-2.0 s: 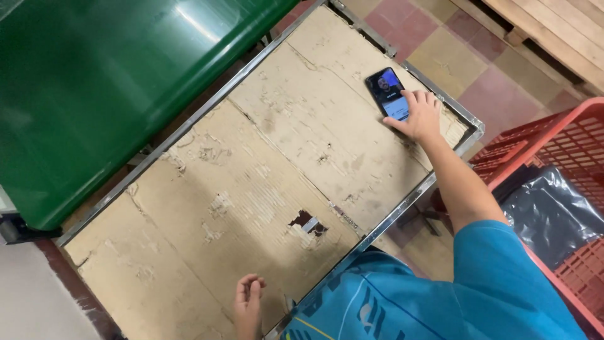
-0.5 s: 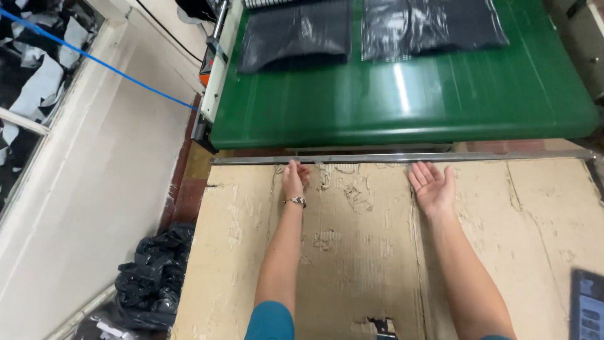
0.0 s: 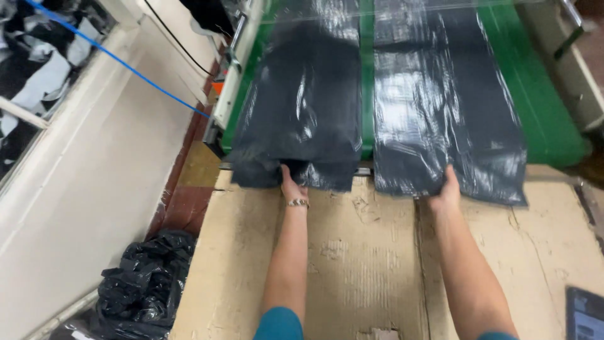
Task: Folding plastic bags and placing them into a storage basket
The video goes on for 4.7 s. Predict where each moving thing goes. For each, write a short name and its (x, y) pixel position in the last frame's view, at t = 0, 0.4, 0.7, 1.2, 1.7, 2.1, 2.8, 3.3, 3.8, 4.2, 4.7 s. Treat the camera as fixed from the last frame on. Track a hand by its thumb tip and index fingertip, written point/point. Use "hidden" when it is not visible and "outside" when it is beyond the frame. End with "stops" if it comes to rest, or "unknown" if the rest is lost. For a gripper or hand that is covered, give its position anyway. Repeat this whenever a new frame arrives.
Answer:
black plastic bag: (300, 104) (286, 185) (286, 266) (289, 276) (285, 295) (280, 294) (283, 307) outside (306, 243) (309, 239) (300, 241)
black plastic bag: (444, 104) (452, 226) (436, 337) stops
left hand: (282, 162)/(294, 168) (258, 289)/(269, 321) outside (290, 304)/(294, 289) outside outside outside outside (235, 195)/(238, 197) (249, 208)/(237, 197) (292, 231)/(308, 228)
right hand: (452, 161)/(435, 165) (459, 332)/(429, 329) outside outside outside outside/(365, 338) outside outside (356, 195)/(361, 196) (363, 193)/(375, 180) (347, 194)/(349, 191)

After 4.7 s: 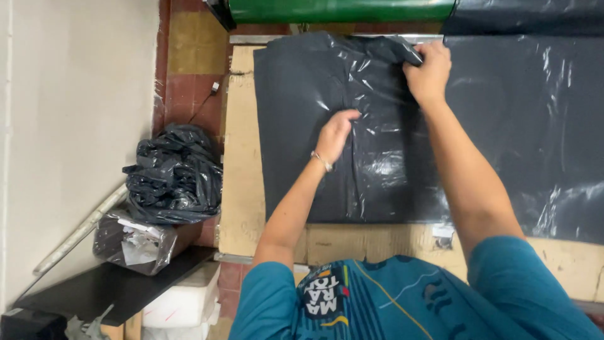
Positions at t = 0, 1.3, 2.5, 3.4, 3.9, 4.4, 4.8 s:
black plastic bag: (351, 130) (345, 171) (352, 188) (314, 176) (302, 170) stops
black plastic bag: (533, 113) (533, 113) (533, 113) (533, 113) (492, 84) (506, 79) (524, 54)
left hand: (339, 119)/(355, 114) (305, 231)/(298, 205) (333, 155)/(341, 144) (290, 154)/(281, 144) (486, 223)/(477, 192) (491, 237)/(471, 186) (428, 199)/(444, 190)
right hand: (410, 68)/(413, 63) (353, 198)/(357, 170) (388, 194)/(405, 167) (469, 186)/(475, 184) (577, 147)/outside outside outside

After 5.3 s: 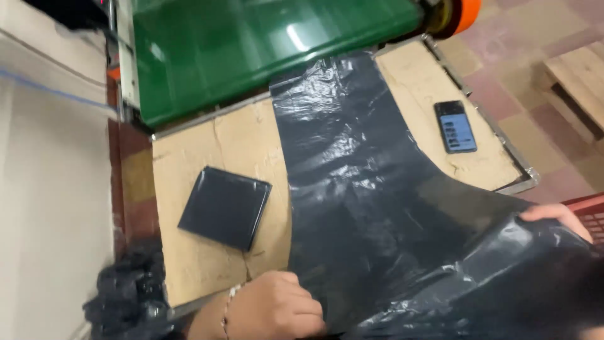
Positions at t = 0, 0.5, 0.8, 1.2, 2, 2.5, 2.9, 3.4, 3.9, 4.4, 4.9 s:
black plastic bag: (382, 217) (344, 122) (344, 139) (337, 133) (348, 155) (352, 152) (363, 158) (384, 159) (391, 152) (231, 175) (222, 198)
left hand: (319, 315)/(300, 322) (242, 93)/(265, 92) (279, 121)/(271, 122) (285, 115)/(268, 110) (265, 138)/(288, 136) (310, 185)/(299, 173) (351, 209)/(343, 206) (341, 148)/(340, 152) (362, 138)/(357, 138) (196, 182)/(181, 188) (197, 195)/(189, 193)
right hand: (522, 200)/(493, 185) (384, 79)/(391, 72) (372, 88)/(381, 87) (362, 83)/(376, 63) (406, 142)/(403, 134) (418, 172)/(402, 162) (348, 205)/(343, 190) (406, 189)/(398, 189) (411, 190)/(409, 192) (278, 200)/(280, 196) (251, 215)/(255, 198)

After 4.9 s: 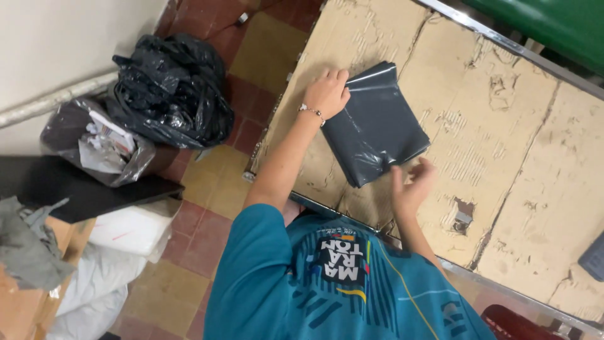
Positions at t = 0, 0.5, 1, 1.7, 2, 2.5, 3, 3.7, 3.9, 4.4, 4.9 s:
black plastic bag: (368, 130) (378, 140) outside outside outside hidden hidden hidden hidden hidden hidden
black plastic bag: (376, 123) (400, 145) outside outside outside outside hidden hidden hidden hidden hidden
black plastic bag: hidden hidden hidden hidden hidden hidden outside (498, 35) (423, 136) (379, 149) (382, 169)
black plastic bag: hidden hidden hidden hidden hidden hidden outside (554, 130) (510, 164) stops
left hand: (350, 92)/(344, 81) (402, 115)/(408, 92) outside outside/(511, 338) outside (485, 131)/(482, 133) outside (394, 130)/(390, 106) (337, 201)/(324, 198) (264, 174)/(253, 175) (273, 197)/(272, 193)
right hand: (390, 166)/(412, 157) (397, 177)/(442, 135) outside outside outside (595, 254)/(582, 242) outside/(565, 64) (510, 228)/(485, 220) (452, 226)/(411, 222) (395, 217)/(402, 216) (409, 254)/(427, 236)

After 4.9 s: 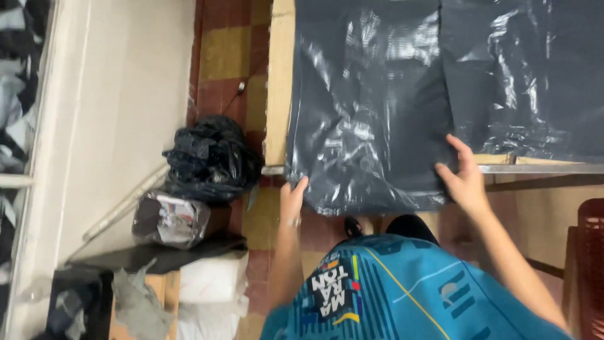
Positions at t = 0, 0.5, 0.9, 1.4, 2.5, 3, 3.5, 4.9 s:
black plastic bag: (370, 104) (382, 85) (368, 59) (367, 48) (357, 69) (360, 59) (357, 96) (349, 139)
left hand: (306, 181)/(306, 181) (251, 112)/(282, 85) (287, 42)/(288, 54) (302, 124)/(293, 130) (358, 97)/(355, 74) (361, 67)/(357, 56) (299, 109)/(315, 99) (331, 134)/(332, 146)
right hand: (441, 168)/(447, 143) (510, 81)/(512, 74) (418, 25)/(426, 18) (433, 96)/(440, 97) (370, 91)/(367, 73) (398, 24)/outside (412, 81)/(415, 81) (350, 182)/(342, 180)

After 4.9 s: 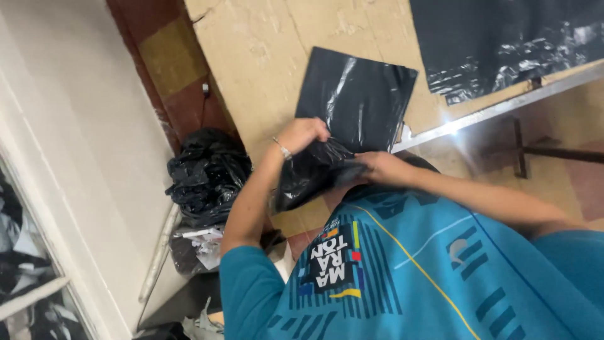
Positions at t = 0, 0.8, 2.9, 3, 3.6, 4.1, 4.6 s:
black plastic bag: (344, 127) (344, 91) (329, 81) stops
black plastic bag: (505, 40) outside (602, 1) outside outside outside outside
left hand: (322, 126)/(328, 136) (341, 61)/(314, 47) outside outside (393, 29)/(387, 36) (424, 59)/(404, 64) outside
right hand: (364, 168)/(353, 169) outside outside outside outside outside outside

